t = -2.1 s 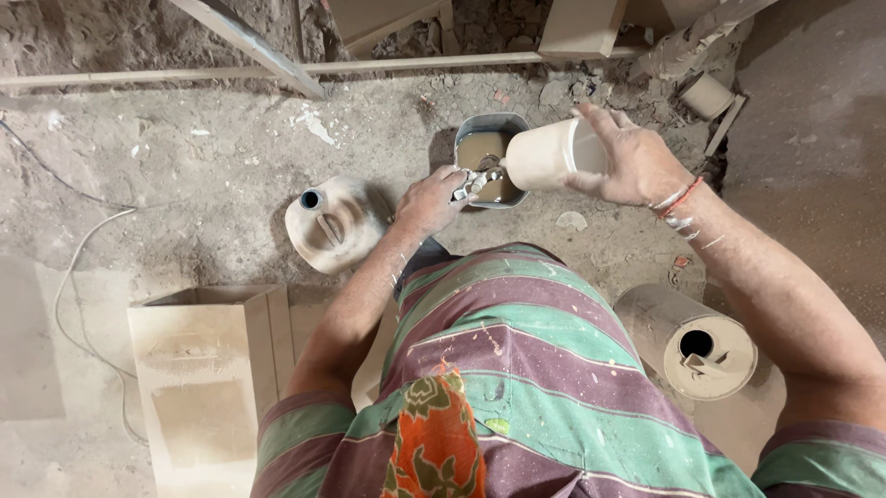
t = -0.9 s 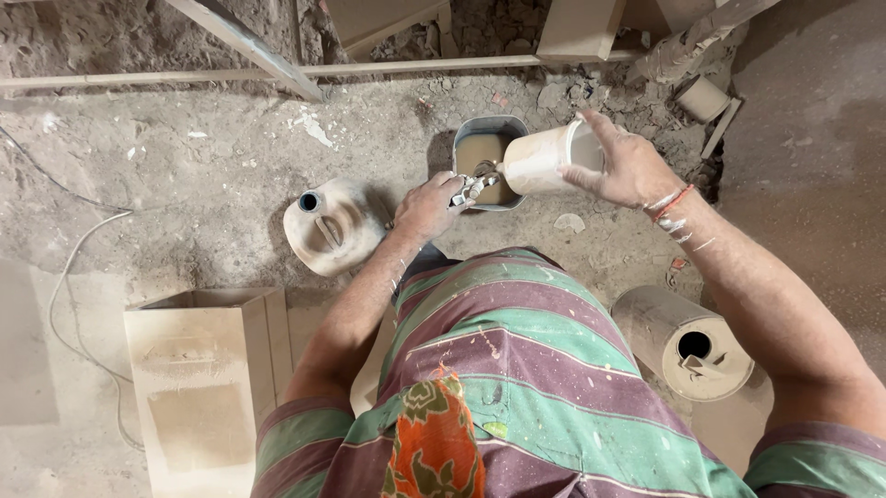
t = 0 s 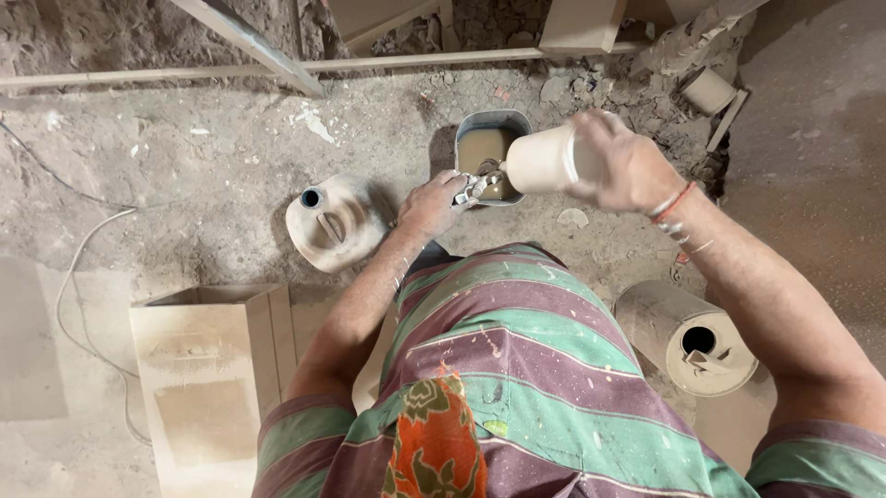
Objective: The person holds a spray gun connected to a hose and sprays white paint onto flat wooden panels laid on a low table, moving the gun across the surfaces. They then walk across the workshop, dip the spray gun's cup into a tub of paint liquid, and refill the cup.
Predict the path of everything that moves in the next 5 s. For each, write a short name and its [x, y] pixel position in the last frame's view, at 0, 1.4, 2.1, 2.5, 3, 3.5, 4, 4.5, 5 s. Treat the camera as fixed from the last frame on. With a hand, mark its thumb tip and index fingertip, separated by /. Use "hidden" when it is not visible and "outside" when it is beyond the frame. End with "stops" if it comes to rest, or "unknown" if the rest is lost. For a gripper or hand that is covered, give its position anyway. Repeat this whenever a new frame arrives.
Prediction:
metal spray gun: [476, 187] [466, 144] [451, 166] [438, 217] [456, 228] [468, 214] [469, 216] [464, 212] [456, 235]
white plastic paint cup: [551, 159] [513, 140] [477, 161] [484, 159] stops
left hand: [475, 206]/[467, 182] [470, 165]/[460, 160] [456, 173]/[452, 170] [444, 222]/[436, 219] [452, 245]/[454, 236] [461, 231]/[458, 214] [457, 233]/[453, 213] [462, 230]/[457, 218] [455, 235]/[458, 237]
right hand: [565, 186]/[579, 114] [523, 146]/[547, 111] [476, 133]/[497, 121] [500, 212]/[515, 209] [487, 240]/[493, 233] [486, 238]/[492, 231] [479, 236]/[487, 230] [470, 245]/[476, 232] [453, 260]/[452, 265]

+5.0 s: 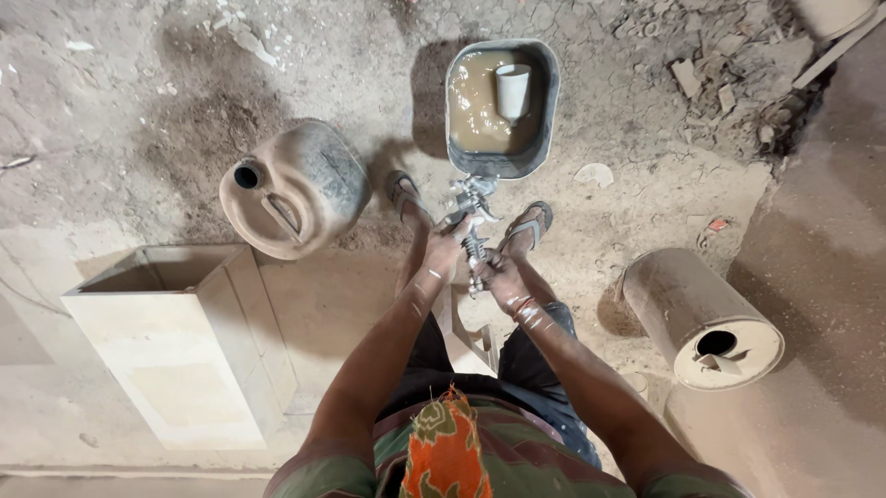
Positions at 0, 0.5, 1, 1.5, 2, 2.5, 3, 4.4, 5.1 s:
metal spray gun: [472, 214] [488, 159] [474, 122] [478, 105] [476, 106] [473, 111] hidden hidden [483, 129]
left hand: [471, 215]/[475, 213] [428, 308]/[409, 282] [407, 305]/[385, 287] [406, 305]/[384, 287] [407, 304]/[386, 286] [404, 305]/[384, 288] [400, 304]/[380, 288] [394, 304]/[374, 288] [402, 306]/[382, 289]
right hand: [468, 253]/[467, 256] [489, 175]/[487, 187] [474, 123]/[472, 133] [478, 120]/[474, 128] [465, 136]/[478, 141] [465, 131]/[484, 113] [515, 96]/[535, 70] [462, 124]/[485, 126] [471, 148]/[483, 146]

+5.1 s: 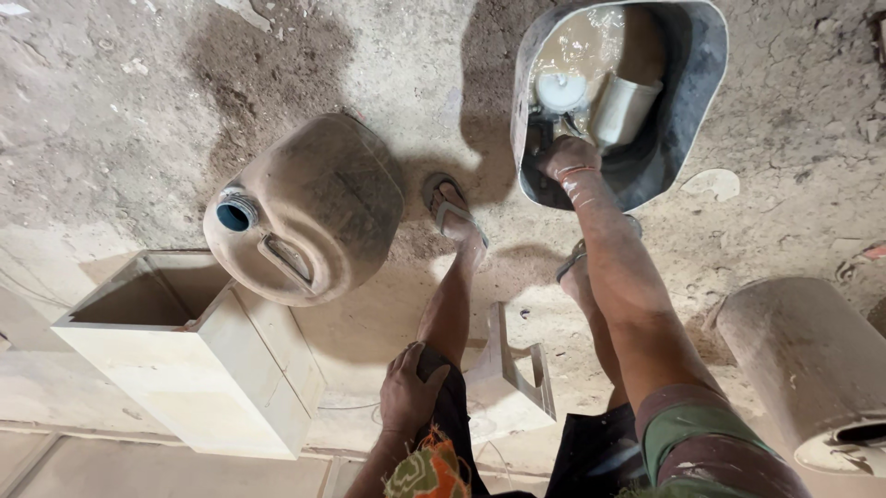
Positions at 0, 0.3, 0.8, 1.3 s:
metal spray gun: [565, 127] [543, 133] stops
left hand: [446, 371]/[420, 343] [438, 372]/[411, 345] [436, 371]/[408, 343] [446, 349]/[427, 327]
right hand: [541, 148]/[557, 144] [535, 98]/[581, 49] [557, 45]/[589, 37] [574, 125]/[574, 111]

